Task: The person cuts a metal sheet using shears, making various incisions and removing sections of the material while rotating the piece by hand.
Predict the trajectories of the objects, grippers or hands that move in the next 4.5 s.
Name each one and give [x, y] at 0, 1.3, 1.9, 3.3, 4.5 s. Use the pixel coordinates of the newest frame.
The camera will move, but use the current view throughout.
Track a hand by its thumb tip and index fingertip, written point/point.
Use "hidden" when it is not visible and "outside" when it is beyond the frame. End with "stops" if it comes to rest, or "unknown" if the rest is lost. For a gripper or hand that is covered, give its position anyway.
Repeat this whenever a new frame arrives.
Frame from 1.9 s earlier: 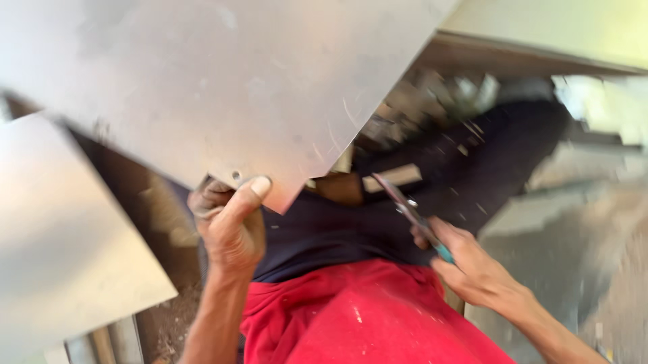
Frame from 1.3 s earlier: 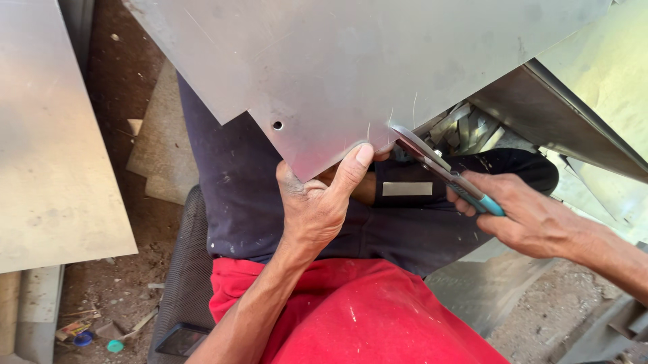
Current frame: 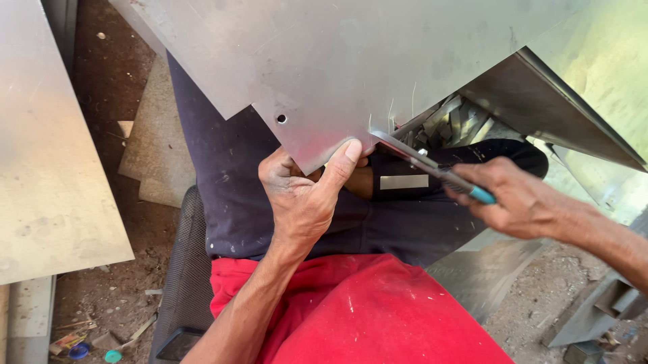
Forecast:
teal-handled metal shears: [430, 167] [366, 181] [397, 242] stops
notched metal sheet with a hole: [329, 56] [342, 43] [476, 49] outside outside
metal sheet with an embossed ring: [602, 66] [602, 66] [602, 66] [602, 66] outside
left hand: [353, 146]/[354, 140] [292, 119]/[293, 113] [354, 141]/[342, 122] outside [395, 248]/[411, 231]
right hand: [474, 208]/[464, 202] [392, 234]/[381, 224] [430, 276]/[435, 244] outside/[641, 242] outside

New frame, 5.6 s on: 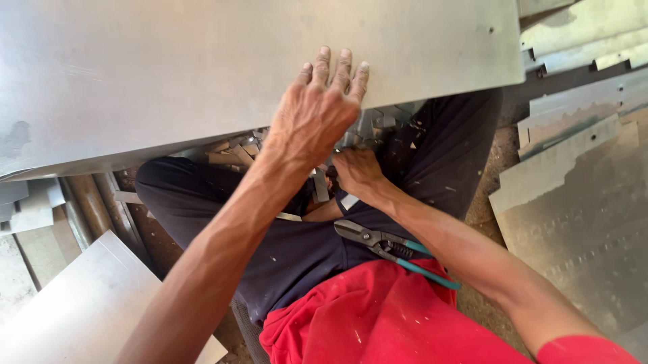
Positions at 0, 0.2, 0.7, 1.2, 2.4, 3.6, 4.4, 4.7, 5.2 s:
teal-handled metal shears: [387, 248] [387, 248] [387, 248] [387, 248] [387, 248] [384, 210] [436, 195] [416, 216] [394, 207]
metal sheet with an embossed ring: [253, 61] [269, 72] [299, 62] [297, 68] [294, 81] [241, 171] [250, 146] [278, 127] [260, 140]
small dark metal marking gauge: hidden hidden [504, 133] [490, 134] [461, 165] hidden [457, 181] stops
left hand: [333, 93]/[362, 58] [336, 137]/[357, 101] [401, 121]/[456, 93] [401, 123]/[453, 92] [403, 150]/[445, 116] [293, 245]/[300, 245] [335, 184]/[336, 178] [396, 121]/[399, 123] [364, 149]/[362, 147]
right hand: [341, 172]/[342, 164] [344, 183]/[350, 169] [510, 139]/[534, 123] [479, 137]/[482, 137] [468, 165]/[468, 159] [432, 253]/[395, 234] [463, 257]/[433, 234] [423, 276]/[395, 246] [392, 254]/[378, 243]

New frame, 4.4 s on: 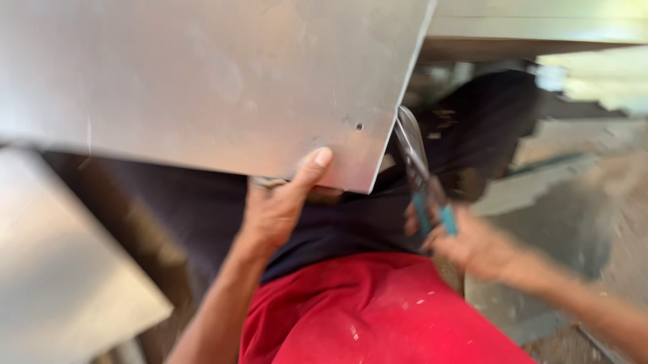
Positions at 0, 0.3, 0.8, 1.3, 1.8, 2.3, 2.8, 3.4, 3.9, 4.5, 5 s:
teal-handled metal shears: [423, 177] [392, 199] [371, 187] [374, 187] [388, 174] [416, 210] [428, 180] [411, 166] [408, 192] [418, 189] [411, 187]
metal sheet with an embossed ring: [218, 76] [305, 35] [266, 42] [234, 58] [232, 48] [223, 39] [249, 4] [329, 4] [281, 31] [241, 115] [227, 121]
left hand: [325, 147]/[323, 139] [417, 83]/[417, 86] [364, 111]/[361, 108] [354, 141]/[352, 150] [356, 166]/[359, 165] [385, 81]/[401, 82] [368, 100]/[364, 101] [442, 105]/[437, 96] [419, 104]/[418, 99] [335, 198]/[322, 183] [329, 201]/[316, 186]
right hand: [438, 247]/[410, 218] [394, 261]/[370, 225] [366, 234]/[353, 219] [357, 228]/[353, 213] [378, 217]/[373, 203] [405, 260]/[397, 253] [417, 232]/[400, 204] [403, 208]/[394, 199] [414, 248]/[396, 230] [456, 227]/[426, 209] [441, 213]/[431, 206]

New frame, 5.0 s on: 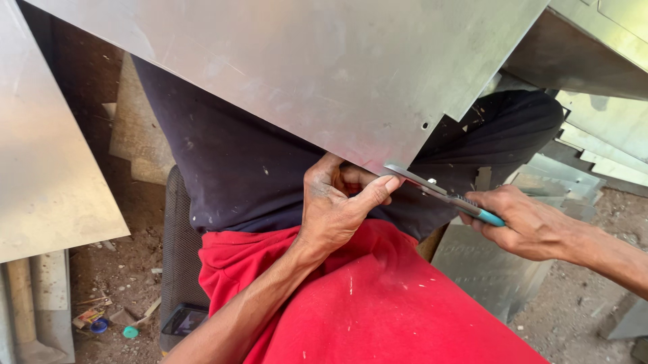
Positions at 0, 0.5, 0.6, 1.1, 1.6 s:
teal-handled metal shears: [443, 194] [432, 201] [447, 214] [447, 179] [447, 190]
metal sheet with an embossed ring: [314, 61] [307, 29] [332, 23] outside outside
left hand: [390, 181]/[379, 162] [367, 175]/[367, 161] [387, 158]/[385, 150] [502, 118]/[505, 114] [441, 90]/[436, 78]
right hand: [475, 227]/[464, 218] [465, 243]/[452, 221] [469, 261]/[454, 235] [426, 237]/[415, 219] [431, 245]/[420, 230]

